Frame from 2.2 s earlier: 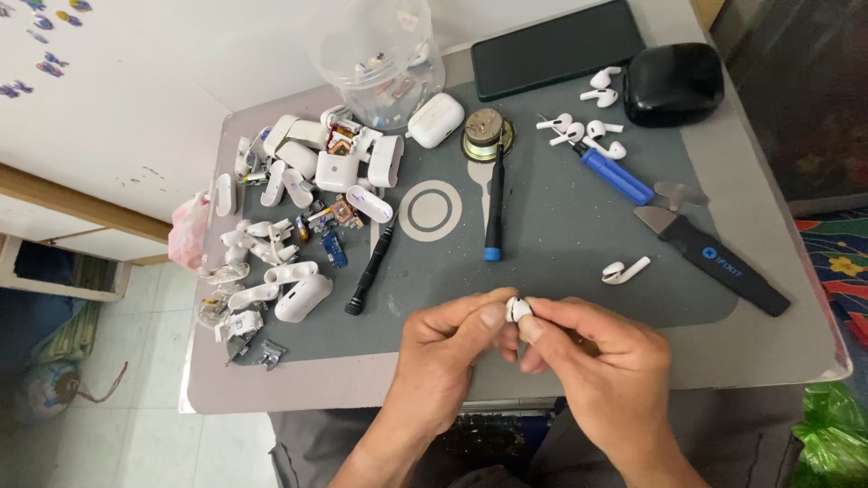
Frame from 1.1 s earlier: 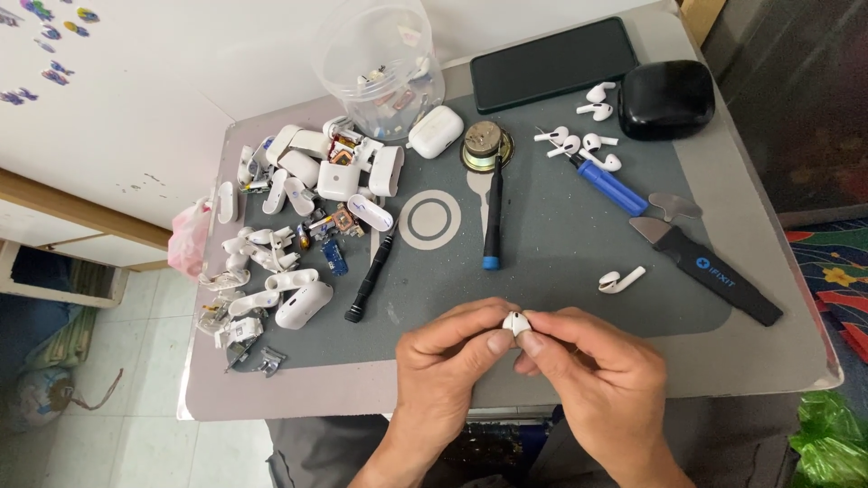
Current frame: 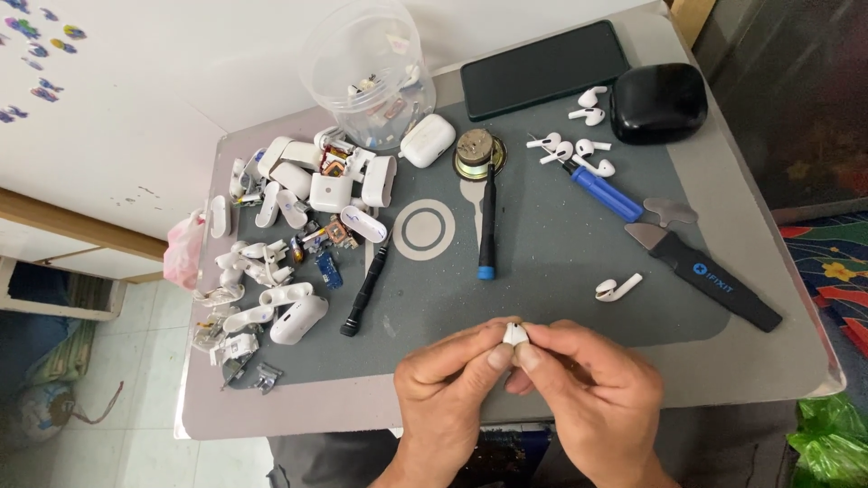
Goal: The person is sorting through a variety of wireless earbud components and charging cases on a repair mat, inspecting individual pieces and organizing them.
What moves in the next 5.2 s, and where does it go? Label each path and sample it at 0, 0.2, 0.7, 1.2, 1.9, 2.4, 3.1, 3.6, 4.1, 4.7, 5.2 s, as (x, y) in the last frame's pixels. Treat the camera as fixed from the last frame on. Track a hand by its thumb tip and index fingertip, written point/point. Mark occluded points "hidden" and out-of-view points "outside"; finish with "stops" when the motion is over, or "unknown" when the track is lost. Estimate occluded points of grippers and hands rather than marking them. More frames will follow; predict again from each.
white short-stem earbud: (515, 333) (514, 332) (512, 316) (529, 321) (531, 319) (516, 325) (507, 334) (504, 335) (507, 336) (516, 337) (507, 335)
left hand: (508, 355)/(508, 332) (504, 350)/(510, 327) (496, 333)/(502, 310) (513, 330)/(527, 313) (522, 331)/(527, 314) (502, 336)/(511, 321) (495, 343)/(501, 327) (494, 341)/(499, 329) (494, 343)/(501, 330) (507, 351)/(509, 331) (499, 344)/(506, 331)
right hand: (523, 354)/(521, 333) (521, 347)/(520, 330) (529, 329)/(526, 313) (541, 321)/(537, 317) (541, 319)/(542, 315) (518, 346)/(527, 331) (514, 351)/(511, 341) (511, 350)/(511, 344) (511, 352)/(511, 343) (521, 356)/(518, 355) (511, 345)/(509, 339)

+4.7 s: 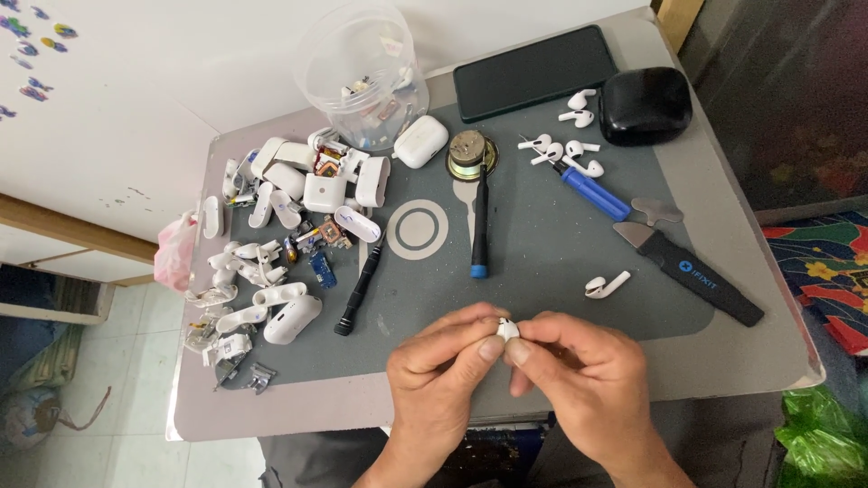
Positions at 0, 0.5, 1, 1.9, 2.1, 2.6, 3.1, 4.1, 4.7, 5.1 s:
white short-stem earbud: (507, 329) (500, 327) (496, 325) (492, 343) (490, 345) (498, 371) (504, 374) (494, 352) (495, 290) (522, 177)
left hand: (499, 344)/(500, 324) (491, 336)/(498, 324) (479, 335)/(490, 316) (499, 362)/(498, 333) (493, 363)/(493, 337) (504, 382)/(506, 371) (512, 387)/(509, 367) (512, 359)/(498, 344) (502, 301)/(493, 307) (547, 284)/(546, 250)
right hand: (513, 349)/(510, 347) (503, 337)/(500, 331) (499, 340)/(502, 333) (511, 344)/(503, 348) (510, 349)/(506, 346) (514, 365)/(510, 365) (514, 363)/(515, 366) (514, 345)/(509, 338) (498, 358)/(505, 366) (524, 371)/(534, 365)

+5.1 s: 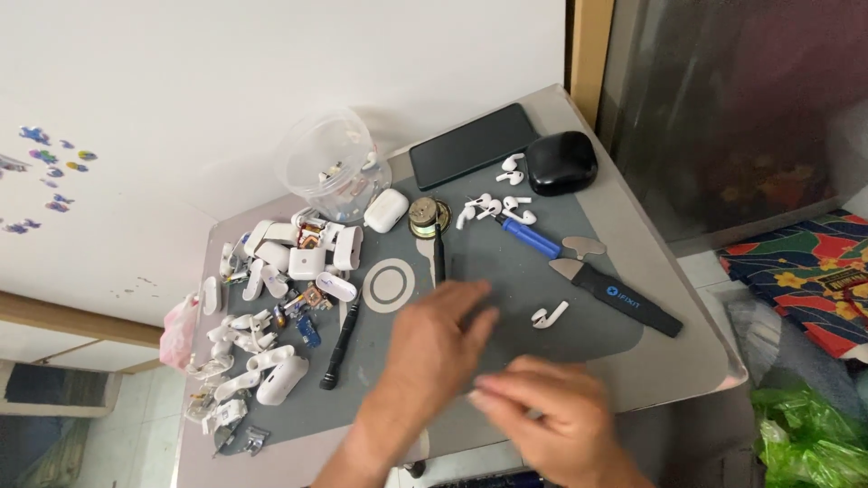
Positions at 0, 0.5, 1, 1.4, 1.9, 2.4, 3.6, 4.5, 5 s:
white long-stem earbud: (549, 316) (537, 323) (478, 355) (484, 348) (498, 351) (495, 355) (496, 360) stops
left hand: (493, 314)/(490, 285) (527, 329)/(528, 327) (468, 340)/(480, 337) (481, 363)/(480, 338) (491, 370)/(496, 340) (481, 363)/(491, 346) (498, 373)/(499, 351) (489, 383)/(490, 362) (479, 371)/(486, 349)
right hand: (474, 391)/(480, 384) (553, 337)/(529, 305) (481, 356)/(478, 342) (491, 368)/(490, 348) (510, 365)/(507, 345) (506, 375)/(503, 351) (508, 378)/(504, 355) (501, 375)/(497, 357) (500, 377)/(499, 360)

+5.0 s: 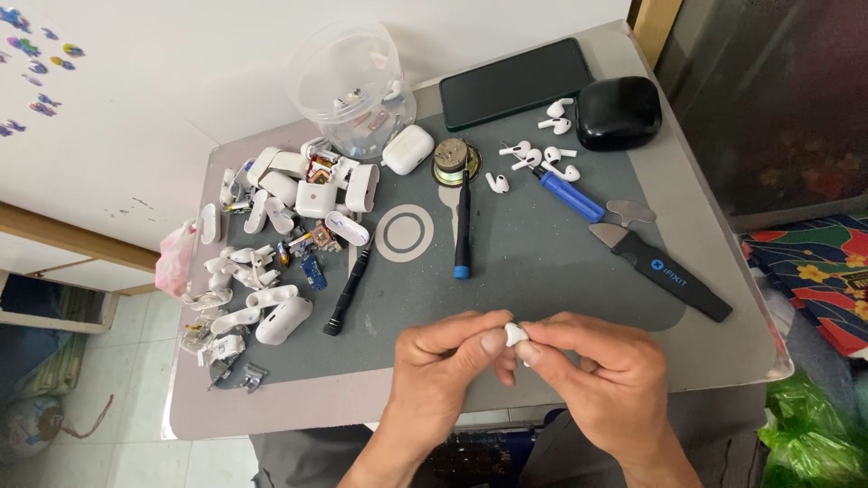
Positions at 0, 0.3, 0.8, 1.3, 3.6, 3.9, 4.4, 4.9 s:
white long-stem earbud: (515, 335) (520, 331) (542, 344) (526, 326) hidden (521, 173) stops
black earbud charging case: (617, 113) (617, 113) (617, 113) (617, 113) (617, 113) (617, 113) (624, 117) (618, 192)
left hand: (500, 341)/(512, 319) (508, 337)/(515, 314) (529, 351)/(544, 329) (517, 329)/(524, 307) (531, 210)/(539, 184) (521, 310)/(516, 307) (620, 149)/(665, 57) (631, 242)/(701, 128)
right hand: (521, 349)/(523, 331) (525, 345)/(526, 334) (548, 345)/(535, 339) (531, 340)/(532, 327) outside (616, 424)/(590, 415) (548, 356)/(520, 357) (708, 244)/(620, 207)

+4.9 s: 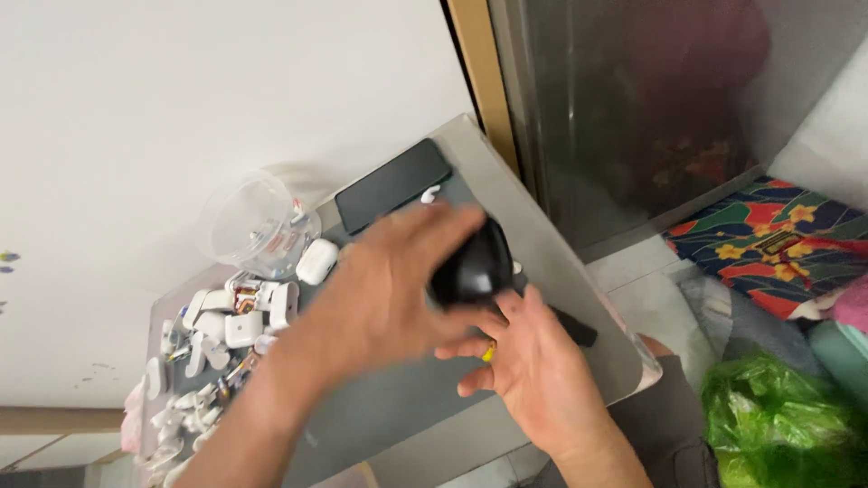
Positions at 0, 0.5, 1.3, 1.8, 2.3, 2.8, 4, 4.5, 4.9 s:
black earbud charging case: (472, 262) (465, 360) (459, 346) (454, 345) (457, 342) (453, 351) (423, 361) (420, 396) (422, 396)
left hand: (472, 308)/(481, 215) (474, 403)/(476, 330) (387, 332)/(382, 302) (452, 386)/(439, 382) (423, 377)/(431, 379) (425, 355)/(429, 339) (386, 313)/(387, 296) (383, 377)/(373, 348) (401, 412)/(399, 383)
right hand: (524, 295)/(465, 279) (508, 304)/(445, 312) (495, 295)/(420, 314) (498, 299)/(432, 308) (498, 299)/(442, 304) (494, 303)/(453, 297) (477, 313)/(444, 291) (449, 354)/(437, 322) (444, 356)/(435, 324)

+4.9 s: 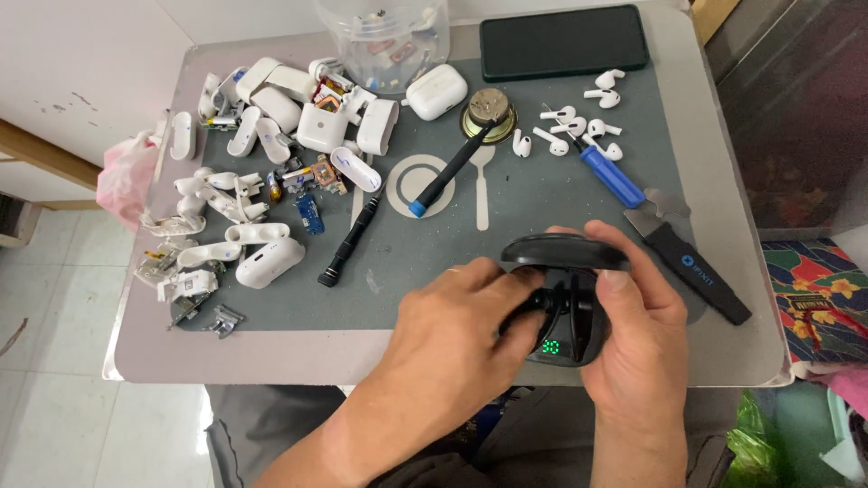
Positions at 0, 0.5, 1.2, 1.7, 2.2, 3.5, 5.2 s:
black earbud charging case: (563, 305) (555, 303) (555, 303) (555, 305) (556, 310) (633, 194) (738, 111)
left hand: (532, 311)/(539, 280) (517, 311)/(535, 285) (508, 310)/(528, 296) (524, 322)/(532, 284) (510, 312)/(496, 256) (604, 109)/(624, 87) outside/(352, 458)
right hand: (603, 273)/(591, 232) (592, 274)/(583, 233) (598, 267)/(586, 230) (603, 269)/(589, 232) (612, 271)/(592, 234) (679, 250)/(631, 227) unknown

